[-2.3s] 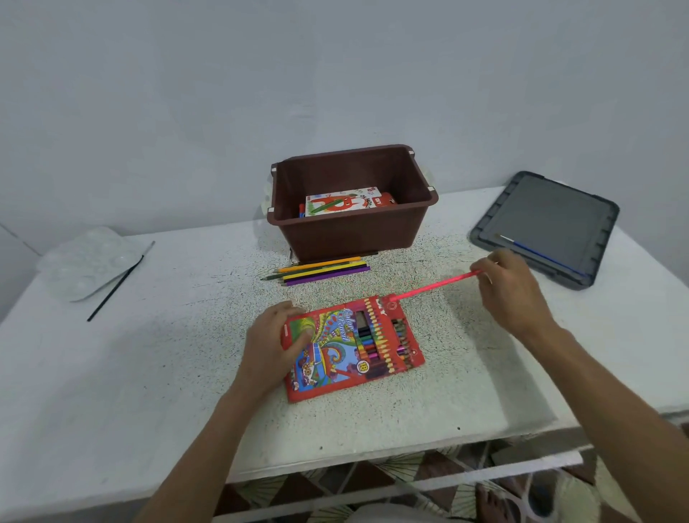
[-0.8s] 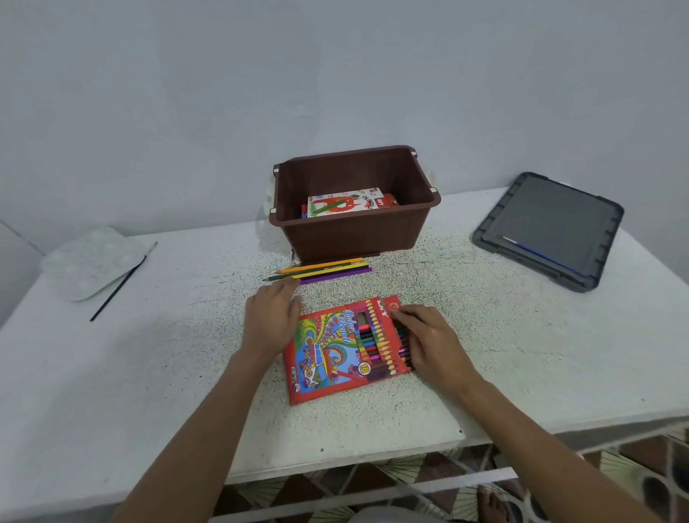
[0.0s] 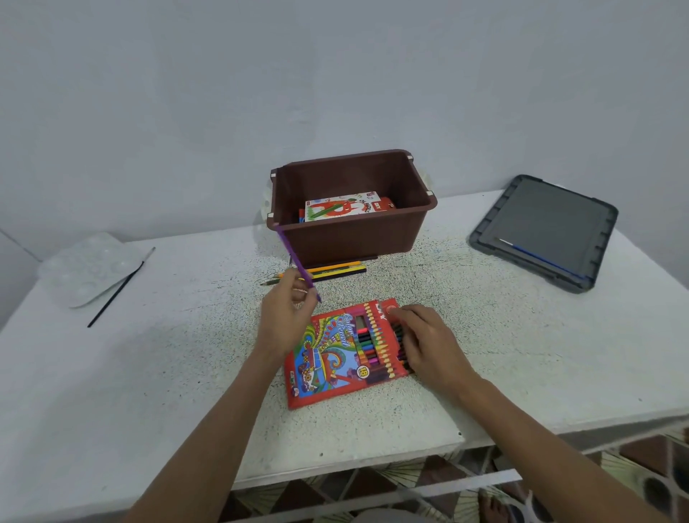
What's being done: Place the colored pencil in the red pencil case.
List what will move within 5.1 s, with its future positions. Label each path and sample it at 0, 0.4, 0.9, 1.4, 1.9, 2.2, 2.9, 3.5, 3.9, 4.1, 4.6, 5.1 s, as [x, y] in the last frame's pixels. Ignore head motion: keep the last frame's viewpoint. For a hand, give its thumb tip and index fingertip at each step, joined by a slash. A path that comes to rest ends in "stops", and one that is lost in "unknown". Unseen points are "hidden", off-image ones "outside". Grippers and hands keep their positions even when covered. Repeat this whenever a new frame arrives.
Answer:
purple colored pencil: [298, 263] [313, 297] [403, 299] [401, 313] hidden hidden hidden hidden hidden hidden hidden hidden
black colored pencil: [325, 278] [325, 278] [325, 278] [325, 278] [325, 278] [325, 278] [327, 288] [319, 271] [325, 289] [343, 296] [437, 292] hidden
left hand: [314, 287]/[311, 280] [345, 312]/[340, 302] [329, 318]/[316, 299] [323, 330]/[314, 309] [322, 331]/[314, 309] [319, 321]/[310, 305] [300, 297]/[300, 289] [320, 287]/[317, 282] [359, 298]/[353, 294] [356, 301]/[352, 297] [317, 328]/[308, 315] [317, 331]/[309, 317]
right hand: [405, 327]/[395, 309] [375, 313]/[372, 296] [446, 294]/[443, 287] [442, 305]/[439, 294] [400, 329]/[396, 316] [402, 327]/[394, 317] [405, 326]/[394, 314] [403, 322]/[397, 310] [380, 301]/[377, 284] [388, 298]/[386, 284] [488, 294]/[478, 278] [393, 356]/[390, 308]

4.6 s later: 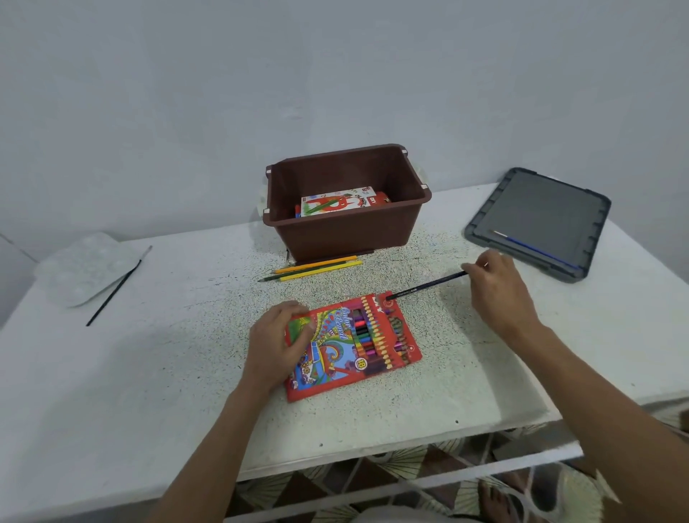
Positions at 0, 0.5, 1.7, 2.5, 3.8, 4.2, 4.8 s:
yellow colored pencil: [320, 271] [320, 271] [331, 280] [323, 290] hidden hidden hidden
dark green colored pencil: [301, 272] [301, 272] [301, 272] [301, 272] [301, 272] [301, 272] [309, 289]
left hand: [314, 322]/[305, 310] [314, 324]/[306, 311] [307, 291]/[308, 282] [350, 296]/[346, 290] [321, 322]/[310, 305] [307, 304]/[299, 294] [287, 299]/[289, 290]
right hand: [483, 285]/[473, 269] [390, 348]/[387, 300] [396, 320]/[389, 290] [371, 295]/[367, 289] [397, 314]/[386, 302] stops

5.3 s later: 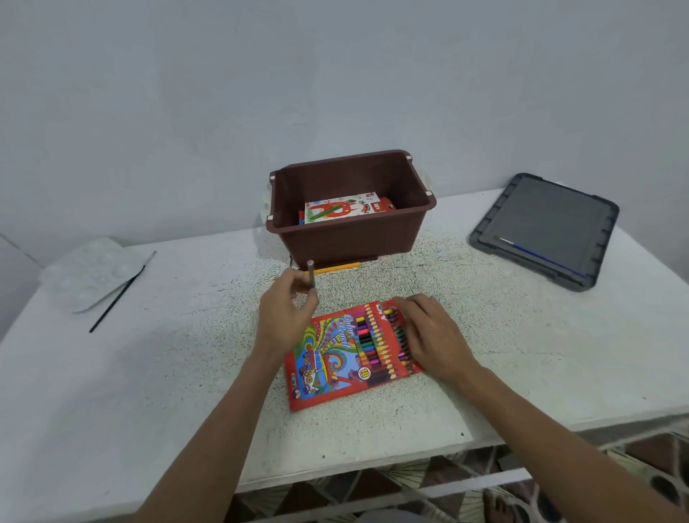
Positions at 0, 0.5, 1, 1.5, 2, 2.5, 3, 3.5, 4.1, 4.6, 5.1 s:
dark green colored pencil: [311, 280] [345, 304] [402, 296] [405, 300] hidden hidden hidden hidden hidden hidden hidden
orange colored pencil: [320, 271] [320, 271] [320, 271] [320, 271] [320, 271] [320, 271] [324, 295] [293, 278] [316, 302] [429, 287] [368, 311]
left hand: [315, 289]/[311, 283] [366, 317]/[362, 308] [326, 316]/[319, 306] [316, 330]/[308, 317] [318, 331]/[308, 316] [306, 296]/[300, 276] [299, 294]/[303, 289] [324, 290]/[320, 281] [343, 308]/[339, 300] [317, 335]/[309, 319] [317, 339]/[308, 317]
right hand: [403, 317]/[395, 300] [394, 319]/[392, 301] [452, 296]/[446, 279] [461, 297]/[452, 280] [397, 327]/[392, 304] [397, 322]/[393, 301] [395, 325]/[392, 301] [407, 308]/[399, 293] [370, 306]/[368, 298] [480, 274]/[475, 270] [400, 318]/[401, 304]

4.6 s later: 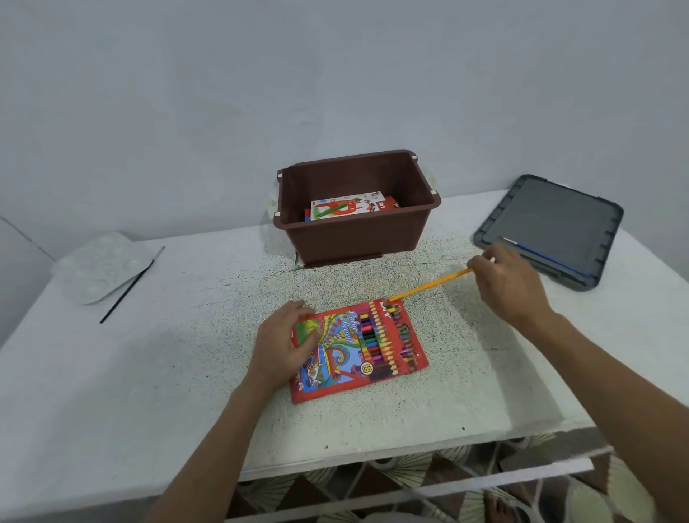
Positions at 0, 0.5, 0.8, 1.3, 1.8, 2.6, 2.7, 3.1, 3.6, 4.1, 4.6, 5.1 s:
orange colored pencil: [433, 285] [372, 307] hidden hidden hidden hidden hidden hidden hidden hidden hidden hidden
dark brown colored pencil: [341, 261] [341, 261] [341, 261] [341, 261] [347, 267] [300, 285] [304, 294] [318, 293] [329, 298] [430, 287] [396, 297] hidden
left hand: [321, 329]/[313, 314] [322, 333]/[313, 312] [321, 333]/[312, 313] [320, 291]/[313, 277] [318, 280]/[311, 268] [335, 292]/[330, 286] [341, 300]/[335, 294] [353, 306]/[348, 297] [363, 310]/[358, 301] [319, 330]/[309, 312] stops
right hand: [483, 273]/[478, 268] [403, 315]/[405, 301] [401, 308]/[389, 299] [400, 309]/[391, 300] [402, 307]/[390, 300] [393, 304]/[389, 295] [383, 307]/[380, 294] [372, 304]/[368, 295] [378, 310]/[374, 301] [481, 281]/[474, 271] [449, 295]/[443, 284] [398, 317]/[395, 299]

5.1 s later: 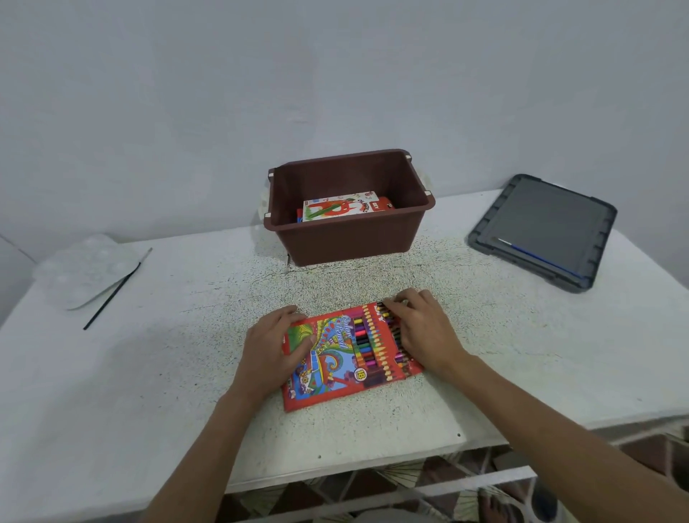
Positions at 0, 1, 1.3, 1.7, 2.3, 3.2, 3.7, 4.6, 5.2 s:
left hand: [313, 337]/[303, 317] [339, 353]/[328, 319] [338, 353]/[336, 319] [340, 355]/[349, 325] [352, 366]/[350, 324] [353, 368]/[351, 325] [353, 367]/[351, 326] [352, 364]/[352, 322] [349, 366]/[351, 328]
right hand: [392, 321]/[390, 302] [375, 339]/[390, 295] [374, 341]/[388, 297] [374, 344]/[390, 296] [377, 365]/[397, 304] [375, 396]/[403, 323] [371, 360]/[396, 301] [369, 327]/[384, 297] [345, 332]/[365, 299]

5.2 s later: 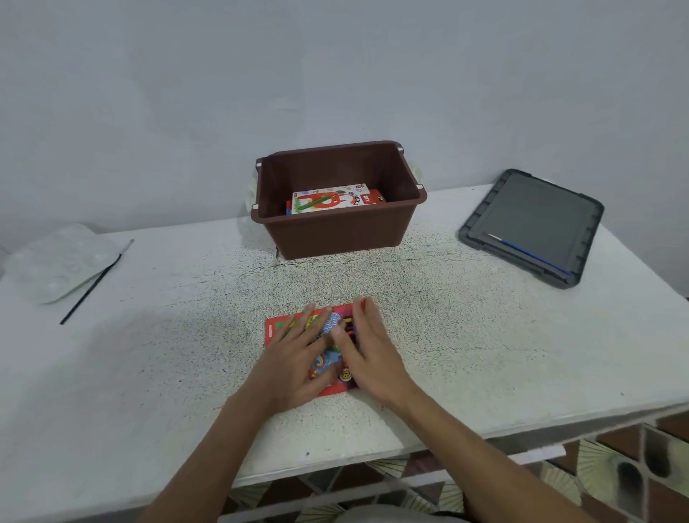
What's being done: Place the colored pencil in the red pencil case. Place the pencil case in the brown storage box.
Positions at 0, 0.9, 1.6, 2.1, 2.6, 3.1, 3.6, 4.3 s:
red pencil case: [329, 350] [327, 353] [322, 353] [326, 334] [329, 219] [330, 174] [331, 194] [336, 182]
left hand: [338, 362]/[340, 323] [294, 330]/[289, 310] [308, 351]/[285, 331] [308, 322]/[297, 312] [294, 209]/[292, 209] [309, 169]/[303, 170] [317, 195]/[307, 197] [391, 202]/[400, 196]
right hand: [334, 328]/[354, 294] [358, 316]/[373, 288] [351, 319]/[366, 292] [348, 314]/[358, 281] [358, 201]/[363, 171] [355, 151]/[355, 141] [350, 189]/[352, 183] [444, 164]/[442, 151]

